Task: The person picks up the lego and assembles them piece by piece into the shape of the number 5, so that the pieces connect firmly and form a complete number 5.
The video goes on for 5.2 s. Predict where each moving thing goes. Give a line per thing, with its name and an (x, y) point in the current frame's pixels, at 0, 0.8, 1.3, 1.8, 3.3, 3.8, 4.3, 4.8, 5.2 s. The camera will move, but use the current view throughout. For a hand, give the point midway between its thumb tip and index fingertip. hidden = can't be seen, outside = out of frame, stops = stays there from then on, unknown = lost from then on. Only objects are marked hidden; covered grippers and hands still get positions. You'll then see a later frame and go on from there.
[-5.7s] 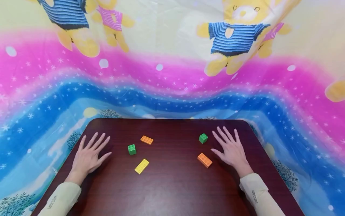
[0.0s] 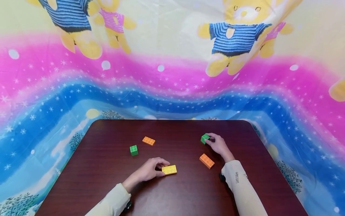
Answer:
green square lego brick: (205, 139) (205, 139) (205, 139) (205, 139) (205, 139) (204, 138) (198, 141) (189, 148) (183, 155)
right hand: (208, 137) (208, 137) (208, 137) (208, 137) (208, 137) (207, 137) (200, 140) (191, 148) (184, 155)

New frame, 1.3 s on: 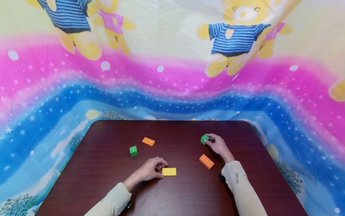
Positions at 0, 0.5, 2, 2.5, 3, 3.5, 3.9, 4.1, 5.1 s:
green square lego brick: (205, 139) (205, 140) (205, 139) (204, 139) (197, 142) (189, 149) (182, 156) (180, 158) (175, 167)
right hand: (208, 138) (208, 138) (207, 137) (207, 137) (200, 140) (191, 148) (184, 155) (182, 158) (175, 168)

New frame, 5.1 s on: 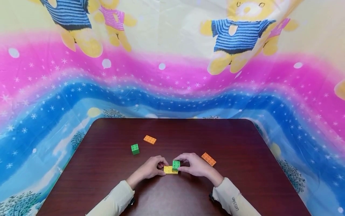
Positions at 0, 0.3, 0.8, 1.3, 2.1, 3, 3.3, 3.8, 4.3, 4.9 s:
left hand: (168, 172) (168, 172) (168, 171) (168, 172) (169, 171) (168, 172) (169, 172) (168, 167) (164, 159) (169, 172)

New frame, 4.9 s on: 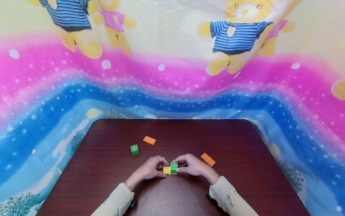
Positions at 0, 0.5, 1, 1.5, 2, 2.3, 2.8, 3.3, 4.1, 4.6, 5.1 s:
thick orange lego brick: (208, 160) (208, 160) (208, 160) (208, 160) (208, 160) (208, 160) (207, 161) (205, 160) (184, 160) (174, 163) (170, 164)
right hand: (175, 169) (175, 168) (180, 165) (198, 154) (213, 154) (214, 158) (210, 162) (208, 161) (188, 162) (176, 165) (173, 165)

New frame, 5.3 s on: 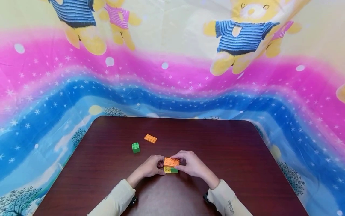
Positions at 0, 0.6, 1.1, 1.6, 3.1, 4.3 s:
left hand: (167, 171) (167, 171) (168, 171) (167, 171) (167, 171) (164, 159)

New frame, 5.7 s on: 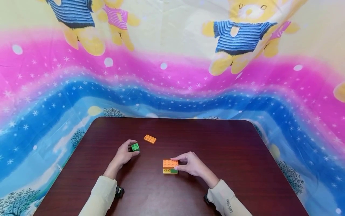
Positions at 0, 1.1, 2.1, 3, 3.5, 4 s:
green square lego brick: (135, 148) (147, 149) (160, 157) (165, 159) stops
left hand: (138, 148) (149, 150) (163, 159) (169, 161) stops

